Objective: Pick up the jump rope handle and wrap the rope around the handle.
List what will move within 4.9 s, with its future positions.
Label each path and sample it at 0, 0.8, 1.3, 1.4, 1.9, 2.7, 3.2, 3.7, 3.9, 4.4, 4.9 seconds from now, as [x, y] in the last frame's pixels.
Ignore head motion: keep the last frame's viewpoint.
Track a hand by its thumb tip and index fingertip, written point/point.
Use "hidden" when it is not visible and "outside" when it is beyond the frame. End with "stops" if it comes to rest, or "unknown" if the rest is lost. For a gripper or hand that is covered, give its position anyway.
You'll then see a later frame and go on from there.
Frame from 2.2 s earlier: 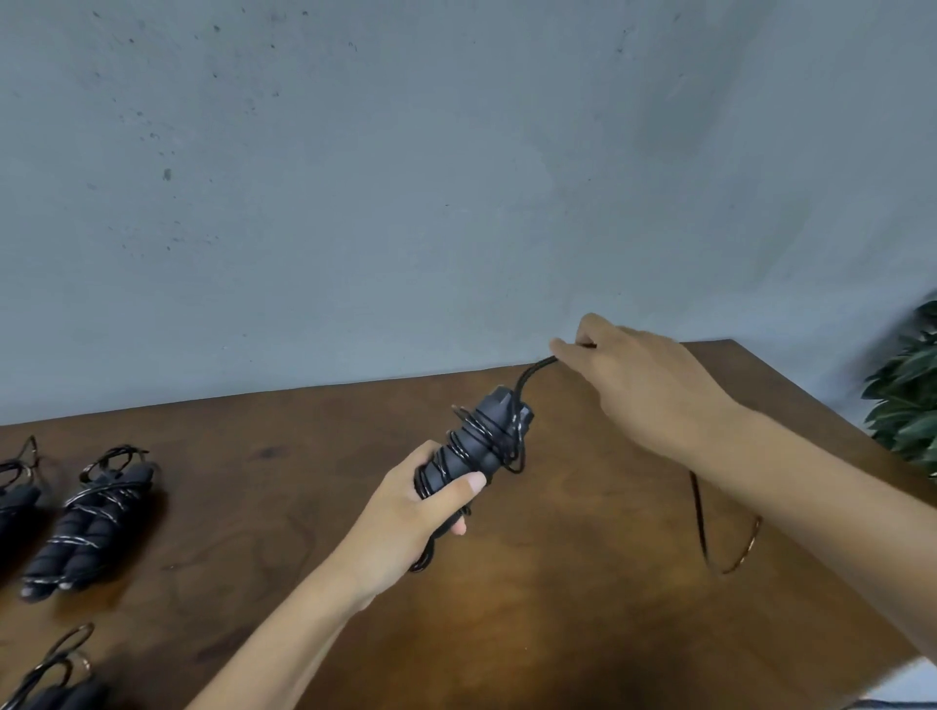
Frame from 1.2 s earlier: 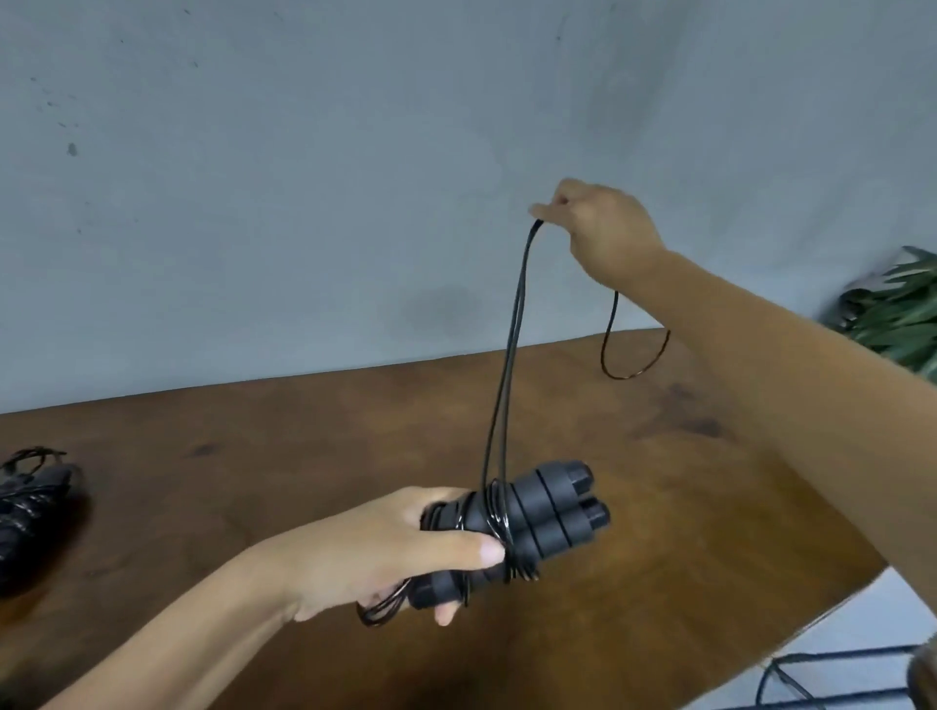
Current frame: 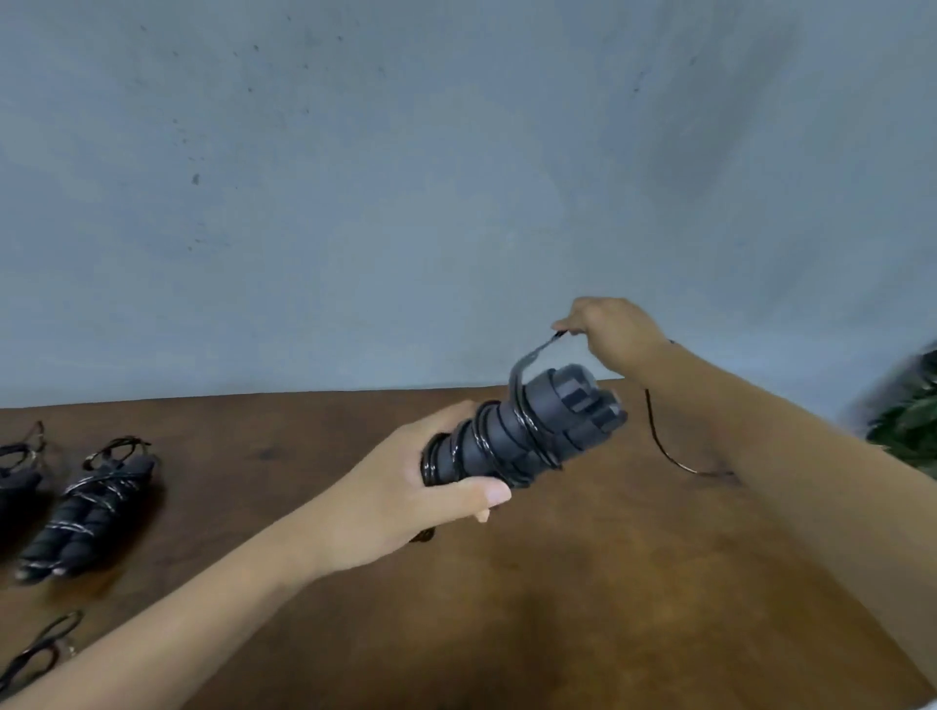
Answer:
black jump rope: [520, 436] [365, 349] [389, 361] [408, 375] [484, 419] [550, 446] [462, 344] [441, 353] [432, 359] [445, 360] [435, 369]
left hand: [507, 491]/[511, 460] [369, 342]/[380, 362] [400, 356]/[393, 383] [420, 371]/[404, 397] [484, 445]/[463, 421] [514, 471]/[524, 382] [480, 371]/[466, 365] [464, 360]/[462, 368] [452, 365]/[449, 371] [494, 403]/[481, 375] [480, 402]/[512, 402]
right hand: [592, 325]/[554, 321] [610, 252]/[584, 254] [586, 243]/[570, 257] [578, 232]/[558, 249] [557, 213]/[542, 225] [517, 400]/[504, 402] [499, 406]/[503, 446] [476, 418]/[470, 431] [456, 426]/[454, 421] [481, 449]/[471, 414] [475, 453]/[492, 390]

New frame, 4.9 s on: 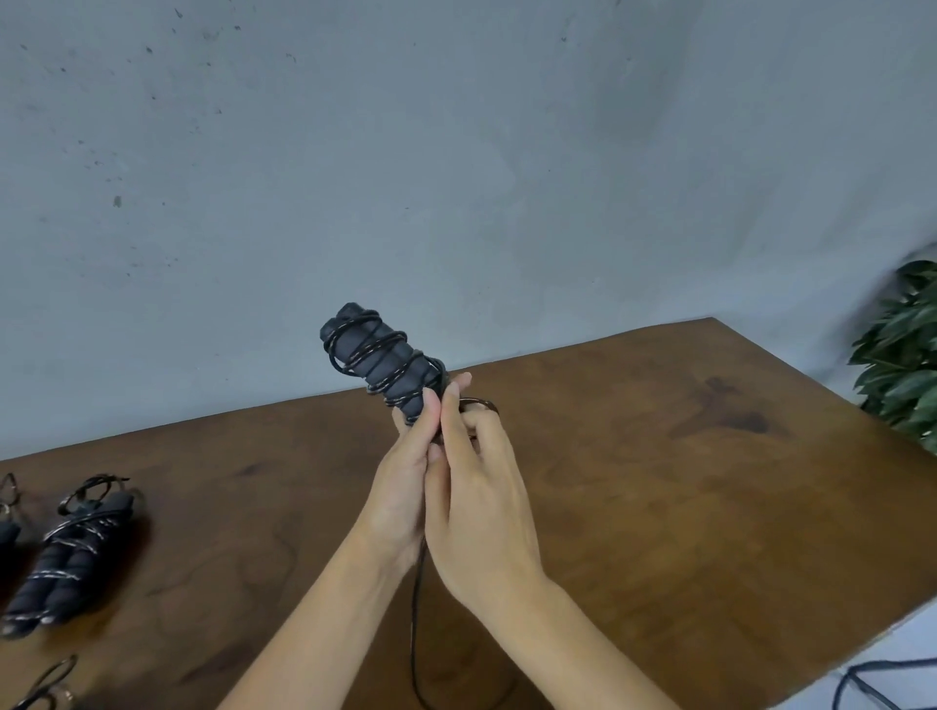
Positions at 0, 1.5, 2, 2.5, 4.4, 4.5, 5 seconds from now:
black jump rope: [387, 365] [576, 464] [647, 469] [681, 416] [656, 472] [650, 448] [647, 432]
left hand: [437, 391]/[475, 385] [645, 378]/[651, 424] [655, 385]/[671, 418] [669, 334]/[681, 363] [710, 467]/[641, 422] [690, 436]/[634, 407] [672, 391]/[629, 360]
right hand: [435, 443]/[447, 376] [668, 435]/[608, 400] [739, 399]/[681, 417] [736, 379]/[739, 396] unknown

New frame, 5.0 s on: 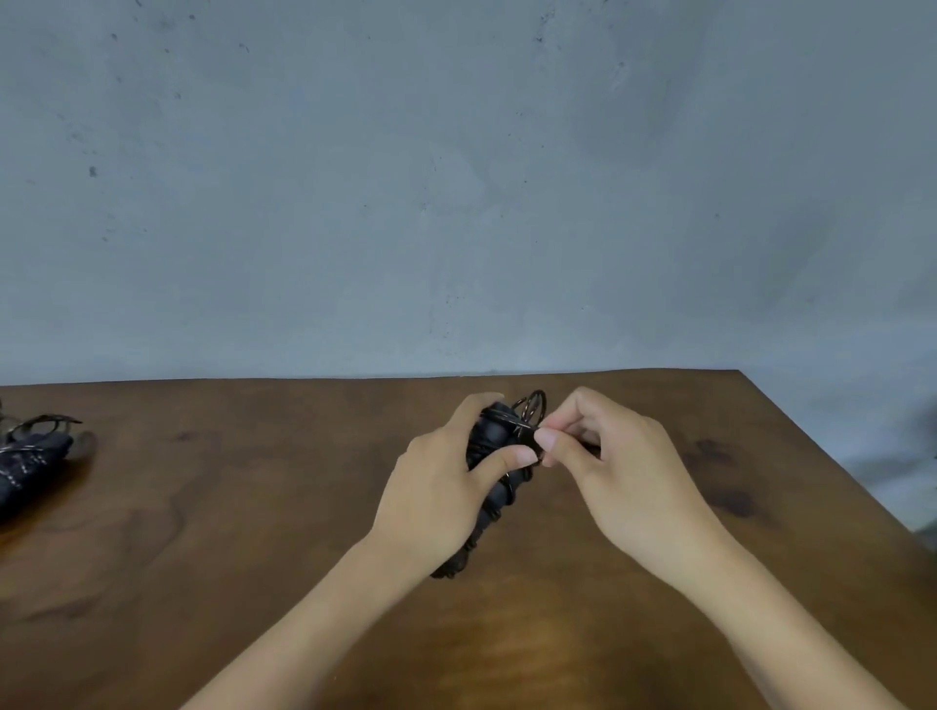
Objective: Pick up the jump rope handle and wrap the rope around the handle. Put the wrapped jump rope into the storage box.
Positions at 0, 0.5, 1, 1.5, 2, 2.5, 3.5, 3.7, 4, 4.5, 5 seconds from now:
black jump rope: [486, 483] [471, 483] [376, 467] [305, 473] [228, 515] [211, 508] [191, 583] [194, 601] [173, 603] [183, 656] outside
left hand: [531, 442]/[507, 397] [497, 415]/[489, 408] [391, 411]/[381, 416] [310, 449]/[303, 440] [232, 491]/[231, 483] [210, 494]/[210, 487] [215, 563]/[219, 547] [214, 565]/[213, 560] [209, 542]/[210, 545] [135, 584]/[195, 533] outside
right hand: [540, 432]/[542, 448] [532, 435]/[521, 442] [485, 426]/[513, 420] [420, 448]/[395, 449] [319, 500]/[315, 464] [287, 491]/[266, 458] [289, 489]/[264, 502] [324, 488]/[304, 488] [326, 476]/[296, 482] [190, 577]/[203, 566] [128, 656]/[157, 641]

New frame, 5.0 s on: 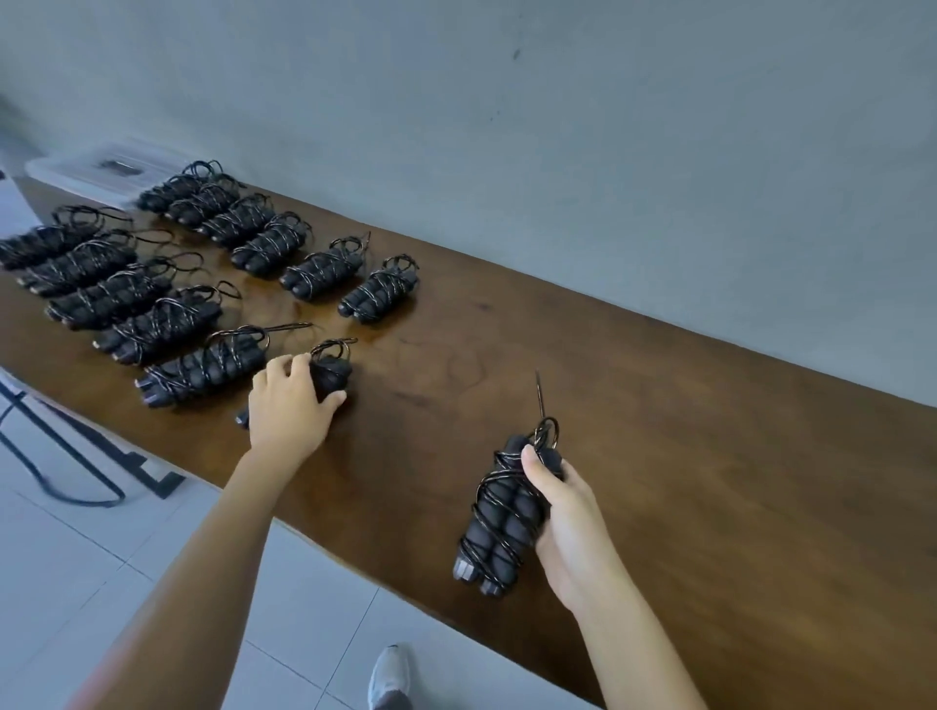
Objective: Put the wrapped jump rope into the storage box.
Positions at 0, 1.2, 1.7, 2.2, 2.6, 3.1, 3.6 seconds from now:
black jump rope: [508, 512] [141, 424] outside outside outside outside outside
black jump rope: [300, 389] [96, 390] outside outside outside outside outside
left hand: [342, 395]/[301, 362] [65, 368]/[47, 339] outside outside outside outside outside
right hand: [521, 453]/[511, 452] [147, 361]/[172, 363] outside/[2, 277] outside outside outside outside

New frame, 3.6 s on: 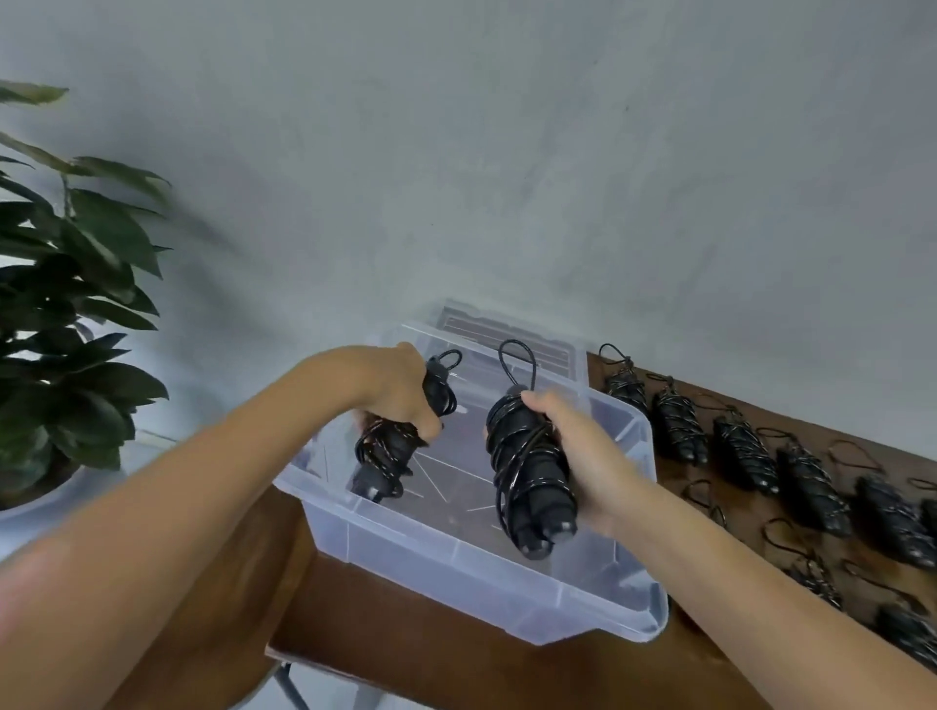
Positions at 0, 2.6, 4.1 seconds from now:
black jump rope: [530, 471] [428, 524] [417, 523]
black jump rope: [400, 432] [372, 514] [371, 495]
left hand: [436, 439]/[405, 392] [365, 497]/[396, 469] [408, 480]/[418, 441]
right hand: [517, 395]/[502, 416] [431, 473]/[427, 490] [428, 475]/[439, 492]

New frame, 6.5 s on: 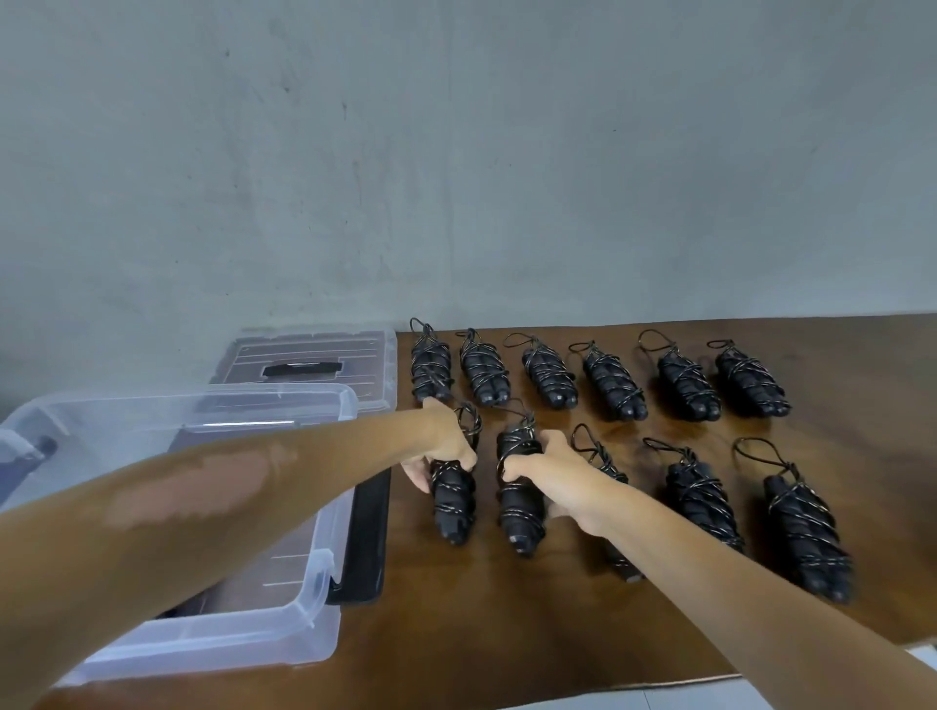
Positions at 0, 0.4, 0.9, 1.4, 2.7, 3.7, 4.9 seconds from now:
black jump rope: [452, 487] [405, 429] [176, 473] [170, 550] [221, 579] [197, 584] [191, 567]
black jump rope: [521, 489] [450, 438] [90, 437] [99, 517] [248, 565] [198, 569] [166, 566]
left hand: [464, 468]/[433, 423] [436, 405]/[412, 408] [230, 439]/[240, 422] [219, 496]/[192, 501] [245, 522]/[248, 515] [243, 530]/[190, 520] [279, 529]/[286, 511]
right hand: [502, 473]/[533, 434] [471, 428]/[478, 378] [232, 390]/[269, 393] [206, 460]/[233, 446] [274, 513]/[335, 520] [235, 542]/[264, 554] [545, 500]/[582, 463]

